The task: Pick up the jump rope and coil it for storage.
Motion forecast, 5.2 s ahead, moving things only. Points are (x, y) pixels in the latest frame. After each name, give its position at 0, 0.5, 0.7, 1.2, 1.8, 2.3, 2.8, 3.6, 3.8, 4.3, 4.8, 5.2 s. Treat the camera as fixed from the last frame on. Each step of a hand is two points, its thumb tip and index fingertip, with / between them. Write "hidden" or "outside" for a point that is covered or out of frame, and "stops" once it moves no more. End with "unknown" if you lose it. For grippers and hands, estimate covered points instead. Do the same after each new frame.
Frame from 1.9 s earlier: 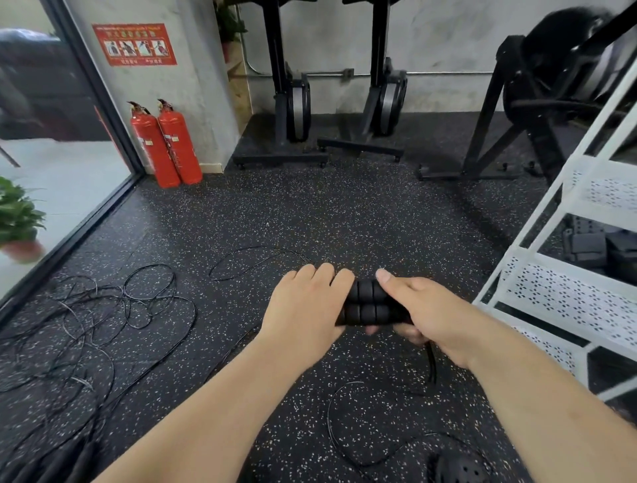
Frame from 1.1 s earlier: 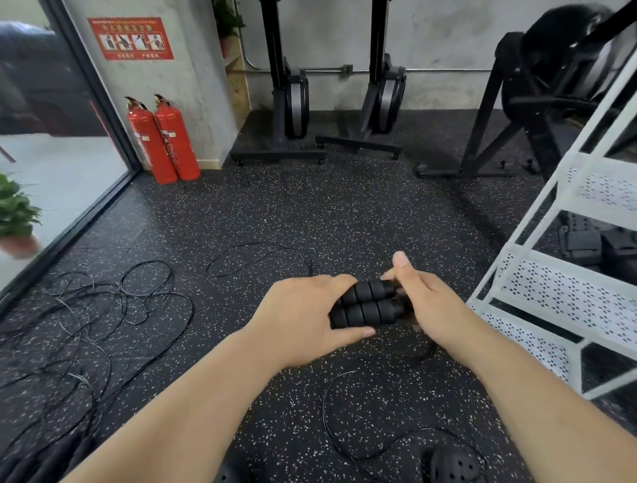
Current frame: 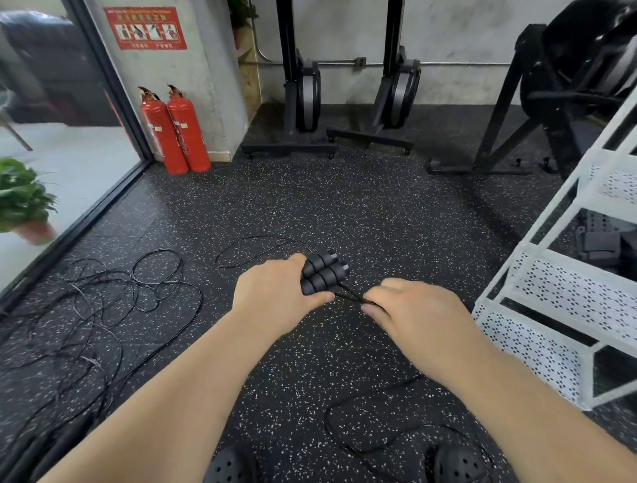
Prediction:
black jump rope: (321, 274) (385, 331) (404, 325) (365, 276) (337, 290) (402, 333) (397, 297) (353, 305) (382, 333) (410, 338) (420, 311) (355, 257)
left hand: (335, 292)/(300, 276) (384, 351)/(373, 305) (381, 339)/(394, 300) (345, 296)/(344, 273) (320, 299)/(317, 278) (389, 351)/(385, 310) (400, 328)/(395, 284) (352, 325)/(345, 287) (373, 345)/(376, 298) (404, 371)/(402, 310) (406, 342)/(417, 294) (360, 281)/(346, 243)
right hand: (363, 301)/(371, 309) (392, 299)/(398, 299) (414, 281)/(417, 288) (378, 287)/(372, 315) (351, 306)/(367, 322) (406, 299)/(410, 299) (406, 288)/(398, 302) (370, 307)/(379, 317) (379, 304)/(385, 301) (405, 294)/(428, 316) (418, 261)/(422, 298) (378, 288)/(370, 310)

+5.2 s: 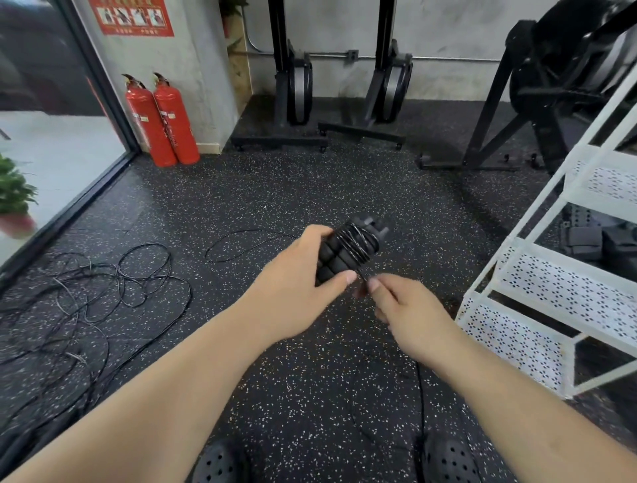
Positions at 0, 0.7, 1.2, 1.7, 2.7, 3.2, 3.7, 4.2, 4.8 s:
black jump rope: (346, 250) (359, 314) (400, 340) (376, 273) (379, 328) (395, 350) (395, 331) (406, 302) (345, 258)
left hand: (351, 273)/(337, 235) (350, 336)/(356, 290) (382, 369)/(392, 306) (371, 306)/(358, 263) (361, 345)/(372, 304) (374, 377)/(374, 322) (374, 363)/(381, 304) (386, 336)/(390, 275) (343, 284)/(329, 248)
right hand: (369, 281)/(361, 302) (365, 293)/(367, 287) (404, 303)/(414, 316) (387, 288)/(386, 304) (379, 306)/(389, 300) (387, 313)/(399, 303) (391, 290)/(398, 295) (400, 261)/(405, 290) (364, 309)/(366, 317)

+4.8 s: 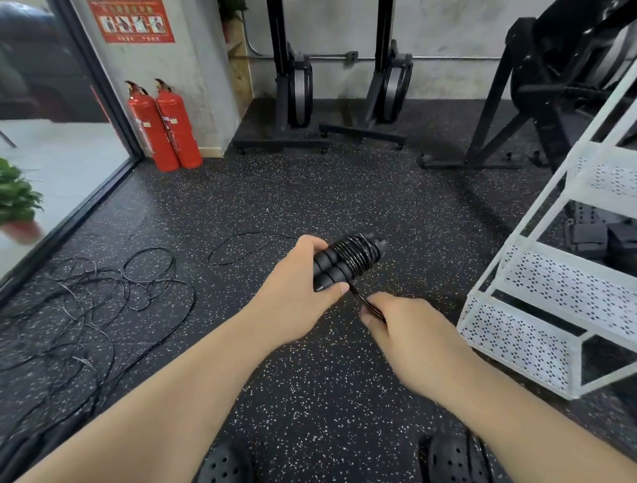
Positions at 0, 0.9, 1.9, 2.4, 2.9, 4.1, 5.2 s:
black jump rope: (345, 259) (386, 345) (338, 249) (341, 282) (383, 336) (362, 283) (360, 248)
left hand: (344, 285)/(329, 250) (361, 359)/(377, 319) (335, 274)/(322, 241) (348, 299)/(332, 268) (371, 350)/(390, 302) (356, 246)/(369, 248) (368, 251)/(364, 239)
right hand: (364, 310)/(367, 317) (379, 327)/(389, 313) (354, 309)/(356, 332) (368, 297)/(372, 299) (394, 316)/(390, 309) (358, 278)/(361, 272) (433, 238)/(412, 223)

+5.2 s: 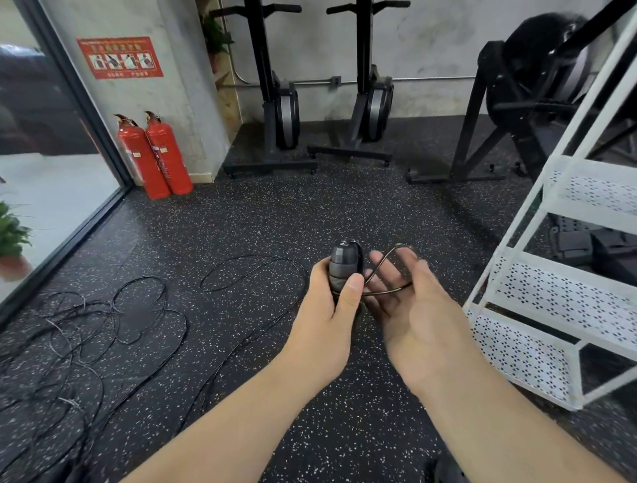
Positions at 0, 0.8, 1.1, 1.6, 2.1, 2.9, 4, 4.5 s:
black jump rope: (346, 273) (337, 275) (344, 278) (346, 278) (351, 279) (362, 308) (452, 301) (625, 315)
left hand: (353, 277)/(350, 264) (343, 281)/(328, 254) (350, 288)/(336, 257) (354, 290)/(341, 257) (356, 289)/(346, 257) (368, 290)/(374, 294) (480, 304)/(448, 251) (618, 360)/outside
right hand: (417, 260)/(396, 246) (364, 270)/(354, 266) (369, 268)/(361, 270) (358, 278)/(359, 279) (364, 265)/(370, 250) (406, 236)/(415, 233) (461, 248)/(446, 244) outside

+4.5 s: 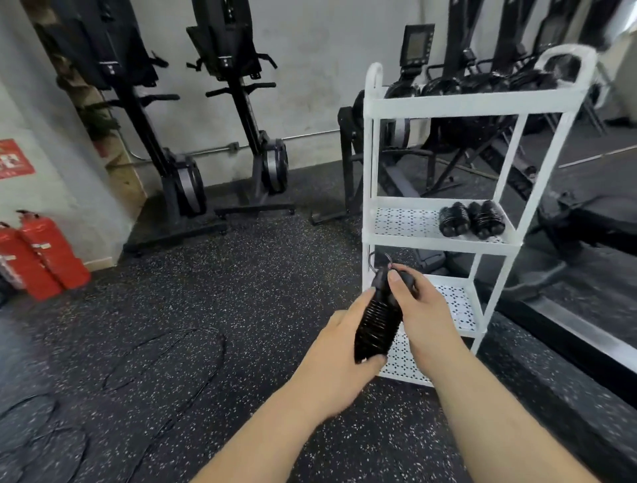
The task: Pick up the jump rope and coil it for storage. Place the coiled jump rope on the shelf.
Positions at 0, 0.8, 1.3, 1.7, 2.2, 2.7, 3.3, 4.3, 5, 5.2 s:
black jump rope: (379, 319) (423, 251) (425, 218) (426, 219) (428, 219) (423, 216) stops
black jump rope: (204, 386) (204, 386) (204, 386) (204, 386) (204, 386) (204, 386) (204, 386) (204, 386) outside outside
left hand: (382, 353)/(378, 282) (433, 277)/(423, 230) (427, 230)/(418, 194) (427, 221)/(419, 201) (431, 219)/(420, 204) (422, 228)/(419, 210) (273, 295)/(276, 268) outside outside outside
right hand: (390, 273)/(387, 266) (454, 252)/(450, 234) (454, 250)/(451, 237) (446, 249)/(442, 238) (442, 248)/(435, 239) (437, 246)/(430, 238) (310, 279)/(307, 271) outside outside outside

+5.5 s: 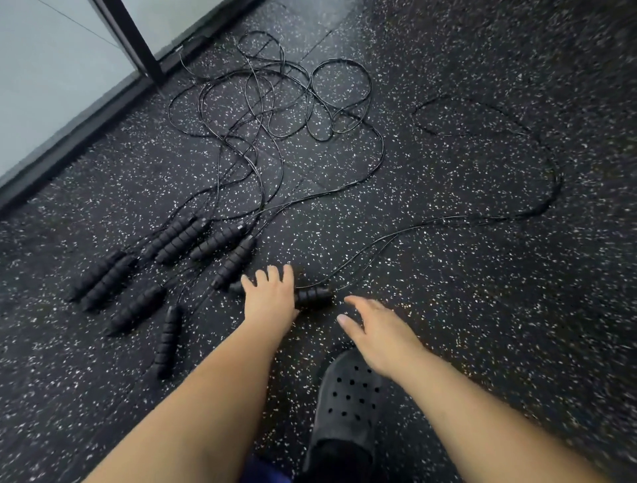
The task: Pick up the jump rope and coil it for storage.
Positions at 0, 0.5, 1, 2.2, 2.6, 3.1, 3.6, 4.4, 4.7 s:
black jump rope: (302, 295) (346, 285) outside outside outside outside outside outside outside
left hand: (297, 310)/(283, 265) (332, 300)/(323, 271) outside unknown
right hand: (342, 313)/(348, 293) (385, 309)/(391, 296) outside unknown

